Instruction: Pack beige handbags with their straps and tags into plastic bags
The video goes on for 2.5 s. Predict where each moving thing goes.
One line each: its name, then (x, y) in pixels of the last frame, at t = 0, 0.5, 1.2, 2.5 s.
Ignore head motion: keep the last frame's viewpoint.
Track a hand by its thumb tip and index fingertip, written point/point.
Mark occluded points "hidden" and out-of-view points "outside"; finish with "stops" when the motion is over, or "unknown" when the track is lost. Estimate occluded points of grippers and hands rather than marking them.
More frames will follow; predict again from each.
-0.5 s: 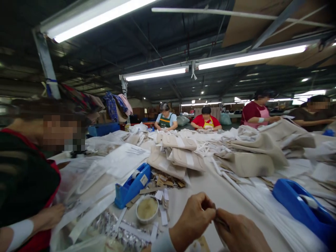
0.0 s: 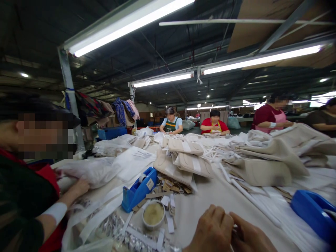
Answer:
beige handbag with clasp strap: hidden (230, 247) outside outside
left hand: (225, 232)/(231, 228) (225, 234)/(225, 224) (218, 212)/(218, 217) (205, 205)/(207, 205)

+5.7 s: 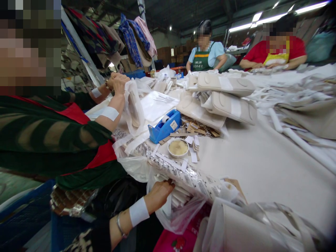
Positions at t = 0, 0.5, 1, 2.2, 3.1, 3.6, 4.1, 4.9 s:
white tissue wrapping sheet: (169, 193) (169, 194) (178, 201) (181, 193) (206, 160) (212, 191) (235, 205) (241, 200)
left hand: (165, 193)/(172, 192) (163, 185)/(167, 189) (168, 185)/(170, 191) (162, 183)/(165, 189) (171, 196)/(171, 201) (205, 177)/(206, 162) (218, 179)/(223, 158) (227, 154)/(215, 158)

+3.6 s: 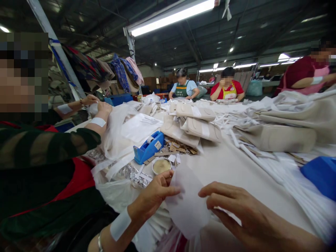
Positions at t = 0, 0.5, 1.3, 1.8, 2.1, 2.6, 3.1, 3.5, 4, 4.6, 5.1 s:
beige handbag with clasp strap: (226, 239) (226, 239) (226, 239) (226, 239) (226, 239) outside outside outside outside outside outside
white tissue wrapping sheet: (187, 201) (205, 211) (206, 203) (226, 219) outside outside outside outside outside outside outside
left hand: (181, 189)/(183, 176) (193, 191)/(195, 172) (195, 167)/(189, 172) (213, 183)/(208, 176) (219, 209)/(211, 199) (208, 243)/(205, 238) (241, 251)/(238, 249) (255, 238)/(253, 232) (252, 236)/(248, 227) outside/(252, 230) outside/(248, 225)
right hand: (216, 208)/(211, 217) (203, 192)/(203, 194) (227, 202)/(228, 203) outside/(255, 243) outside outside outside (274, 237)/(265, 230) (247, 229)/(231, 202) outside/(266, 214) outside

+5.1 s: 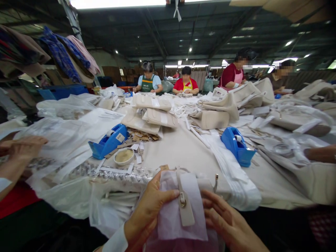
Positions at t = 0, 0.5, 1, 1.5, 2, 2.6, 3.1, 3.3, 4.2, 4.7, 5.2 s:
beige handbag with clasp strap: (186, 225) (186, 225) (187, 221) (185, 223) (188, 224) (183, 209) (180, 206) (179, 204) (180, 202) (176, 202) (176, 201)
white tissue wrapping sheet: (182, 206) (181, 209) (184, 205) (178, 209) (172, 206) (153, 190) (152, 183) (152, 181) (155, 177) stops
left hand: (182, 194)/(177, 174) (171, 187)/(177, 179) (189, 200)/(186, 183) (183, 203)/(181, 188) (175, 202)/(177, 182) (153, 191)/(159, 179) (145, 186)/(154, 186) (141, 198)/(152, 185) (148, 182)/(151, 182) (150, 184)/(152, 177) (148, 184)/(151, 183)
right hand: (205, 206)/(198, 191) (190, 204)/(186, 188) (192, 212)/(195, 188) (196, 204)/(194, 183) (195, 183)/(182, 190) (167, 181)/(174, 180) (164, 176)/(176, 176) (164, 174)/(175, 175) (165, 174)/(164, 163) (166, 174)/(162, 172) (163, 175)/(166, 179)

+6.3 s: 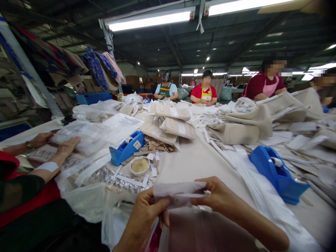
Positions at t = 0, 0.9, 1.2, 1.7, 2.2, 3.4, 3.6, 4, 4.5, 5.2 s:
beige handbag with clasp strap: (207, 232) (198, 229) (205, 231) (209, 227) (210, 216) (208, 246) (211, 245) (205, 249) (211, 247) (208, 245)
white tissue wrapping sheet: (180, 193) (179, 198) (177, 204) (183, 198) (185, 202) (183, 205) (182, 209) (184, 232) (192, 211) (186, 214)
left hand: (174, 197)/(175, 197) (164, 196)/(164, 203) (163, 204)/(160, 212) (180, 203)/(187, 183) (192, 209)/(198, 190) (181, 205)/(188, 205) (190, 213)/(186, 206) (201, 223)/(198, 219) (201, 214)/(189, 208) (187, 216)/(188, 214)
right hand: (187, 203)/(189, 203) (197, 195)/(192, 199) (198, 200)/(190, 204) (195, 206)/(187, 204) (194, 210)/(188, 205) (194, 207)/(187, 206) (197, 210)/(189, 204) (206, 225)/(190, 212) (198, 216)/(188, 209) (191, 212)/(191, 218)

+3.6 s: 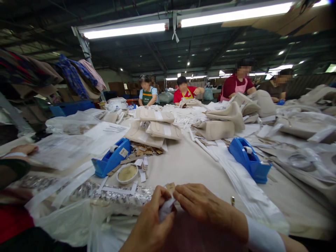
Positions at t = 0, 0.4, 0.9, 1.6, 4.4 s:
beige handbag with clasp strap: (193, 235) (185, 238) (193, 236) (192, 235) hidden
white tissue wrapping sheet: (167, 207) (167, 228) (176, 207) (172, 212) hidden
left hand: (174, 210)/(171, 204) (180, 215)/(180, 213) (182, 207)/(174, 206) (173, 213)/(174, 211) unknown
right hand: (180, 205)/(174, 201) (186, 216)/(173, 208) (182, 211)/(172, 206) (178, 209)/(177, 215) (267, 148)/(266, 148)

